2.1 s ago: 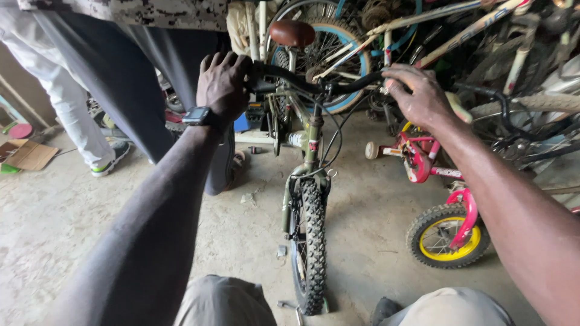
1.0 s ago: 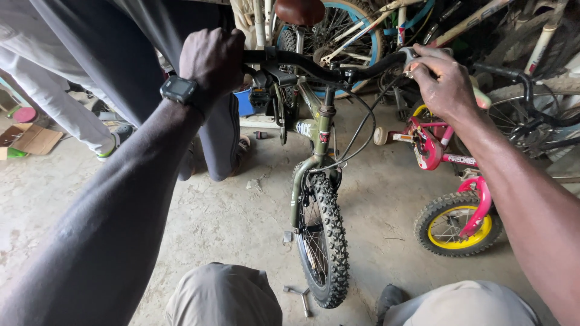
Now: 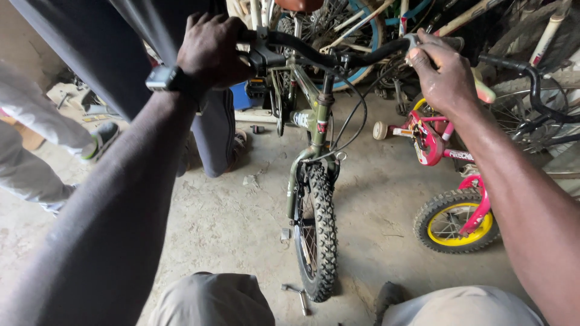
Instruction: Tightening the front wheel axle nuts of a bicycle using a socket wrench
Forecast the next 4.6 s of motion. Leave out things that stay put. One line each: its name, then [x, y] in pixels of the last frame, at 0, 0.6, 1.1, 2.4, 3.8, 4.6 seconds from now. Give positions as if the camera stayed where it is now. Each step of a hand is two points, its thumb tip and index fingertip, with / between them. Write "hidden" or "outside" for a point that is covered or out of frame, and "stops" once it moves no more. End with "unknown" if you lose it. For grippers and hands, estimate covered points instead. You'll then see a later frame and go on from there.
olive green children's bicycle: [321, 129] [322, 137] [319, 140] [316, 122] [325, 146] [321, 126]
left hand: [244, 64]/[252, 43] [241, 70]/[241, 44] [240, 54]/[225, 41] [230, 59]/[224, 30] [230, 87]/[226, 48] [239, 68]/[241, 40]
right hand: [414, 55]/[412, 47] [418, 61]/[413, 56] [409, 60]/[407, 52] [401, 37]/[395, 40] [418, 68]/[412, 61] [409, 53]/[404, 54]

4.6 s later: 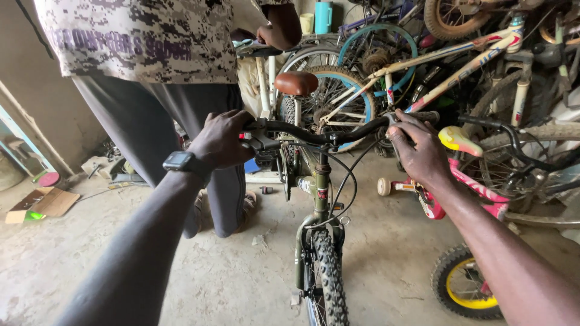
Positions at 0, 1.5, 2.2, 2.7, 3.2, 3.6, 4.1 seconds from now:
left hand: [249, 148]/[251, 127] [239, 163]/[236, 129] [230, 170]/[230, 126] [232, 149]/[234, 122] [238, 148]/[234, 131] [237, 144]/[233, 134] [248, 168]/[249, 128]
right hand: [393, 131]/[389, 131] [387, 129]/[385, 130] [401, 104]/[398, 96] [396, 104]/[392, 107] [399, 114]/[396, 119] [402, 115]/[398, 117] [404, 113]/[398, 117]

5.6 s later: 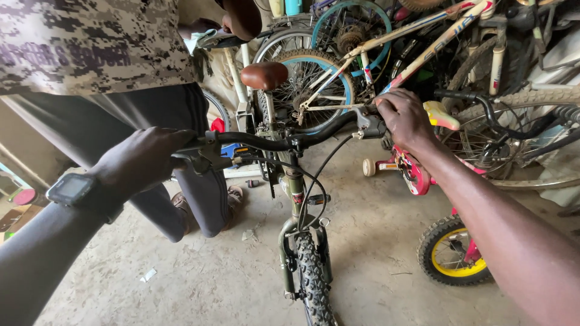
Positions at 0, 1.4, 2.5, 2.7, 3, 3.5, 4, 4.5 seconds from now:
olive green children's bicycle: [298, 199] [298, 198] [290, 183] [292, 186] [291, 194] [297, 187] [293, 190] [296, 192]
left hand: [182, 166]/[197, 137] [190, 166]/[197, 141] [200, 147]/[202, 115] [203, 148]/[200, 116] [200, 157]/[198, 126] [254, 231]/[254, 225] [308, 229]/[306, 228] [321, 241]/[317, 210]
right hand: [380, 102]/[378, 104] [380, 99]/[372, 102] [366, 87]/[363, 92] [371, 95]/[364, 96] [351, 198]/[351, 190] [321, 213]/[320, 204] [327, 224]/[324, 205] [355, 276]/[351, 269]

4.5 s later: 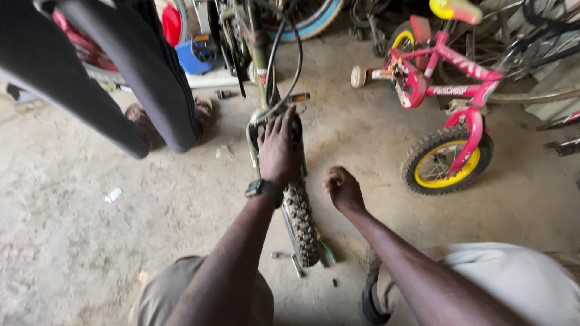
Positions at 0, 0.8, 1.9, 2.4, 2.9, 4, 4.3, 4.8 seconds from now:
olive green children's bicycle: [266, 83] [267, 112] [268, 83] [267, 83] [268, 76] [267, 79] [266, 74] [270, 75]
Y-shaped metal socket wrench: [292, 259] [292, 259] [385, 140] [323, 137] [325, 116] [316, 130] [318, 120] [325, 129]
left hand: [296, 144]/[292, 106] [292, 143]/[289, 112] [292, 131]/[300, 106] [290, 127]/[293, 112] [295, 122]/[296, 108] [286, 123]/[299, 108] stops
right hand: [330, 180]/[327, 174] [297, 272]/[302, 272] [402, 163]/[387, 153] [318, 133]/[310, 129] [331, 113]/[313, 116] [305, 123]/[301, 118] [325, 118]/[311, 115] [318, 128]/[320, 142]

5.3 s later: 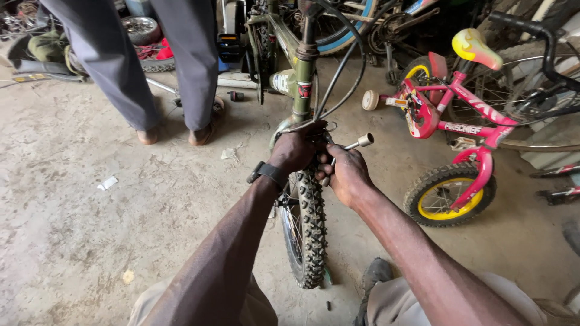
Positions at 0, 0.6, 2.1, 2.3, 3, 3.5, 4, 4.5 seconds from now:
olive green children's bicycle: [304, 92] [297, 96] [298, 98] [299, 99] [292, 101] [288, 99] [294, 103] [299, 102]
Y-shaped metal socket wrench: [337, 150] [329, 159] [336, 140] [341, 142] [343, 152] [339, 153] [350, 143] [346, 139]
left hand: [319, 143]/[318, 135] [319, 130]/[310, 131] [318, 131]/[312, 138] [316, 131]/[313, 137] [319, 131]/[315, 132] [322, 132]/[320, 133] [323, 131]/[321, 139] [318, 165]/[263, 147]
right hand: [329, 144]/[323, 151] [335, 161]/[337, 159] [326, 138]/[327, 150] [327, 142]/[327, 147] [326, 148]/[326, 150] [322, 152]/[324, 151] [329, 138]/[331, 142] [332, 135]/[333, 141]

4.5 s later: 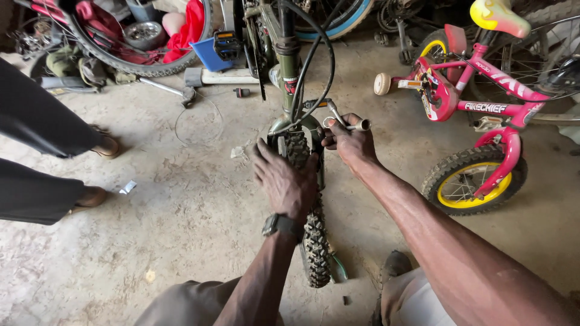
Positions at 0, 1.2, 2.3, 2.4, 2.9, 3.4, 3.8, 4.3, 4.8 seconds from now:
olive green children's bicycle: [291, 89] [283, 92] [296, 86] [300, 87] [302, 85] [298, 93] [289, 91] [285, 88] [290, 90]
Y-shaped metal socket wrench: [345, 124] [334, 119] [352, 108] [354, 110] [359, 108] [353, 114] [347, 114] [337, 147] [327, 158]
left hand: [315, 154]/[257, 139] [317, 147]/[256, 136] [287, 134]/[288, 125] [289, 134]/[288, 125] [289, 151]/[288, 151] [328, 116]/[329, 122] [305, 109]/[308, 116] [311, 105]/[309, 118] [316, 111]/[318, 120]
right hand: [330, 121]/[332, 127] [322, 118]/[324, 121] [339, 109]/[339, 109] [340, 107]/[340, 109] [342, 106]/[345, 108] [340, 113]/[337, 115] [331, 112]/[330, 109] [329, 151]/[327, 159] [337, 161]/[336, 150]

